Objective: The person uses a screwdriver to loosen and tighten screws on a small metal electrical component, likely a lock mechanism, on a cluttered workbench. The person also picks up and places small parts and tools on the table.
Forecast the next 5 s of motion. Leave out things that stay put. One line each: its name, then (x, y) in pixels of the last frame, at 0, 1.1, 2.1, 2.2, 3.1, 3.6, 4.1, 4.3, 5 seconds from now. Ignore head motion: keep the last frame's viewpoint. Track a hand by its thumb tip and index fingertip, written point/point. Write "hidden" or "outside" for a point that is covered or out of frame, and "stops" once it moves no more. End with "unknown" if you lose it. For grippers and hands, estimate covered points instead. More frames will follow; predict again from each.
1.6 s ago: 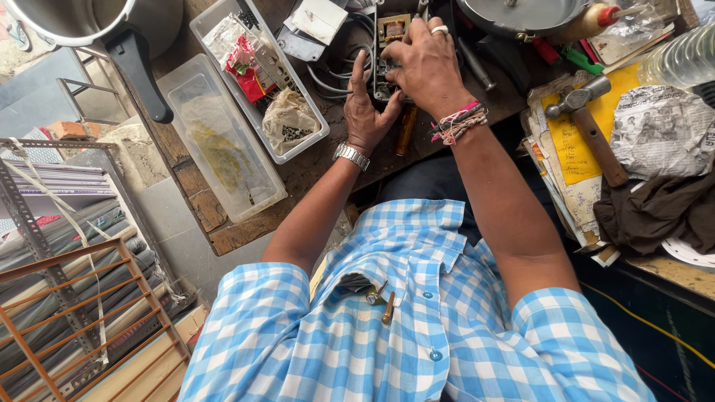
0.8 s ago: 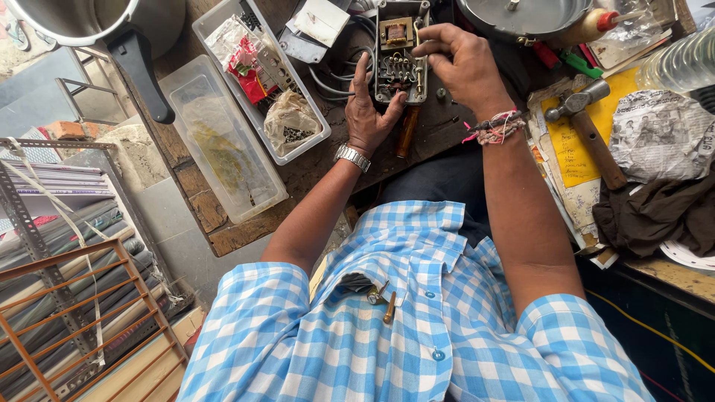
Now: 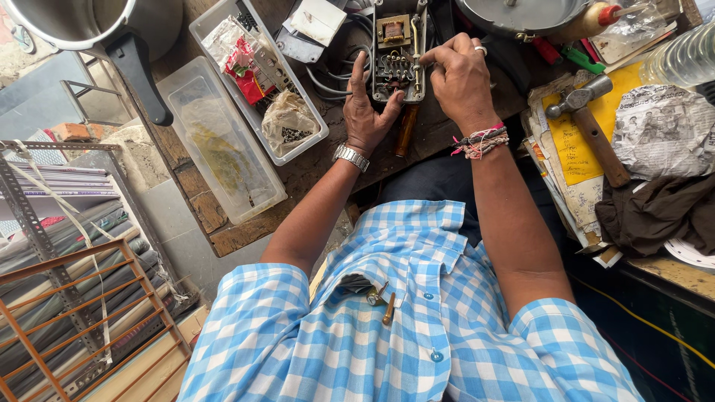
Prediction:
small flat metal strip: (411, 61) hidden hidden hidden hidden hidden (437, 57) stops
right hand: (436, 62)/(426, 63) (449, 146)/(452, 135) (423, 215)/(437, 152) (420, 199)/(436, 134) (369, 112)/(399, 60) (378, 110)/(412, 60) (404, 113)/(432, 72) (399, 113)/(428, 71) (395, 124)/(409, 93)

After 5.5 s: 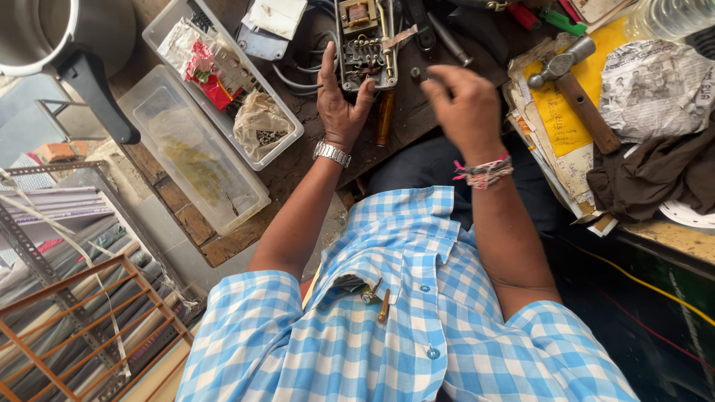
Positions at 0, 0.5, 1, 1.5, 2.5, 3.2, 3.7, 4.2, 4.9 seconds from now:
green-handled screwdriver: hidden hidden hidden hidden (424, 68) (422, 70) (396, 64) (399, 67) (412, 92)
right hand: (425, 84)/(434, 69) (400, 117)/(402, 110) (370, 146)/(365, 142) (373, 143)/(375, 141) (418, 70)/(427, 60) (413, 70)/(423, 63) (395, 69)/(401, 62) (410, 76)/(401, 58) (406, 95)/(409, 72)

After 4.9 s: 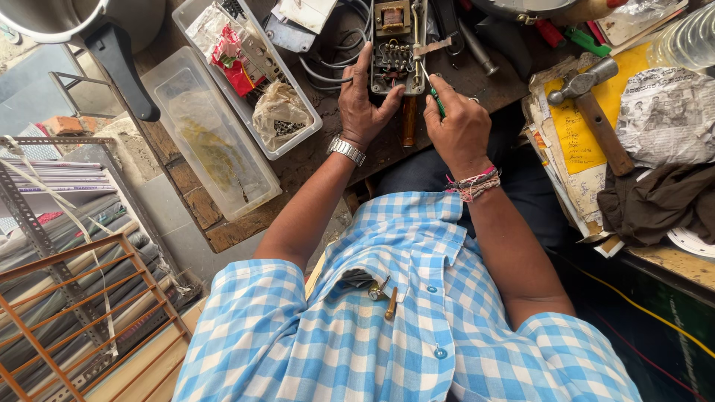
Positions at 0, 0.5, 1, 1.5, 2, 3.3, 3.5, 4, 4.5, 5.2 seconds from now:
green-handled screwdriver: (435, 95) (430, 86) (424, 66) (435, 98) (425, 86) (420, 80) (435, 100) (467, 64) (441, 49) (458, 42)
small flat metal strip: (432, 46) (432, 46) (432, 46) (432, 46) (432, 46) (432, 46) (432, 46) (431, 43) (418, 39) (419, 45)
right hand: (429, 97)/(434, 74) (426, 96)/(431, 76) (416, 98)/(425, 69) (427, 98)/(431, 80) (421, 95)/(426, 75) (417, 97)/(420, 74) (427, 105)/(435, 80) (442, 56)/(449, 45) (414, 37)/(420, 38) (427, 34)/(433, 30)

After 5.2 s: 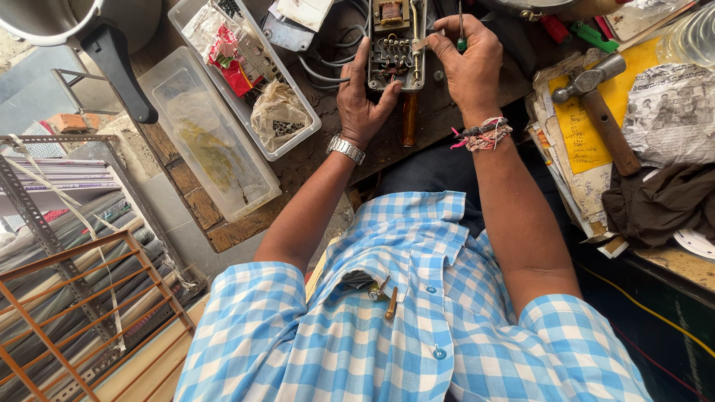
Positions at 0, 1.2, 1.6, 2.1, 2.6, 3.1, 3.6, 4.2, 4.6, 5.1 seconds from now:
green-handled screwdriver: (461, 41) (444, 49) (470, 48) (451, 65) (447, 75) (434, 80) (445, 62) (429, 41) hidden hidden
small flat metal strip: (421, 45) (411, 47) (403, 47) (403, 47) (403, 47) (403, 47) (403, 47) (403, 47) hidden hidden
right hand: (430, 33)/(436, 29) (420, 41)/(423, 24) (455, 48)/(459, 25) (443, 76)/(447, 56) (435, 76)/(442, 67) (426, 82)/(432, 73) (429, 62)/(438, 54) (421, 50)/(430, 36) (414, 21)/(418, 15) (426, 40)/(432, 27)

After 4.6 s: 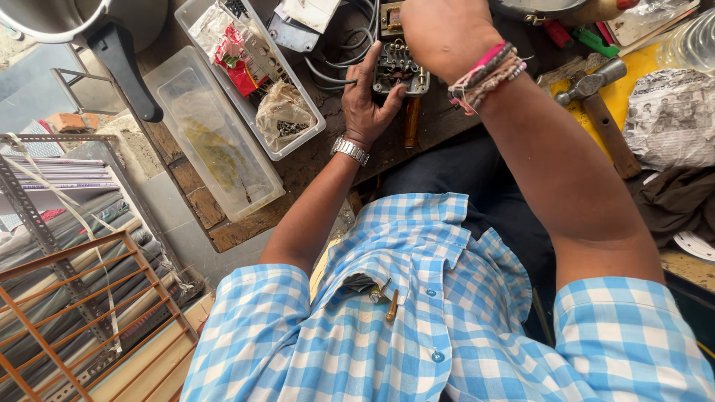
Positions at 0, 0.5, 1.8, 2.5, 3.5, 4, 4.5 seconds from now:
open metal electrical box: (401, 49) (406, 49) (409, 44) (410, 22) (413, 41) stops
green-handled screwdriver: hidden hidden (454, 61) (460, 60) (453, 77) (453, 80) hidden
left hand: (405, 87)/(375, 43) (410, 91)/(381, 45) (422, 102)/(391, 48) (441, 65)/(412, 3) (418, 49)/outside (420, 58)/(419, 16) (418, 63)/(418, 19)
right hand: (421, 24)/(424, 18) (432, 43)/(439, 30) (443, 65)/(454, 46) (446, 64)/(459, 45) (446, 77)/(450, 64) (442, 77)/(450, 72) (426, 72)/(442, 69)

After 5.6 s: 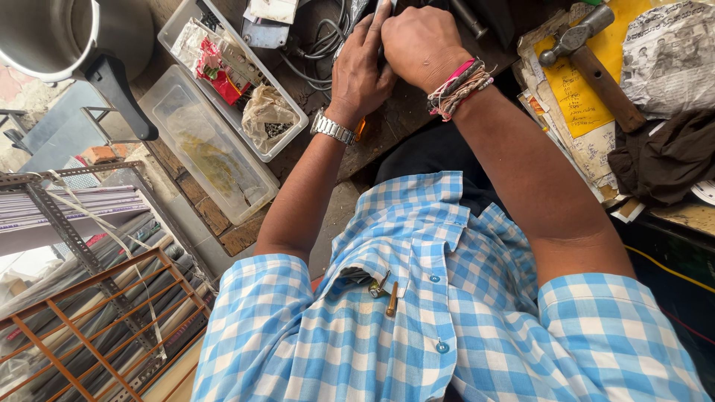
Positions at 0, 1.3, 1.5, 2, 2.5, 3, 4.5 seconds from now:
open metal electrical box: (374, 20) (391, 28) (389, 27) (389, 19) (385, 7) (384, 26) (384, 17)
green-handled screwdriver: hidden hidden hidden hidden hidden (430, 75) (399, 107)
red-handled pliers: outside outside outside outside outside hidden (541, 1)
left hand: (390, 60)/(383, 1) (404, 69)/outside (401, 76)/(377, 2) (403, 70)/outside (398, 68)/outside (397, 69)/(405, 27) (394, 62)/(392, 56)
right hand: (401, 48)/(406, 41) (407, 71)/(423, 69) (407, 66)/(423, 59) (412, 66)/(425, 64) (409, 65)/(414, 63) (428, 81)/(431, 68) (553, 25)/(575, 1)

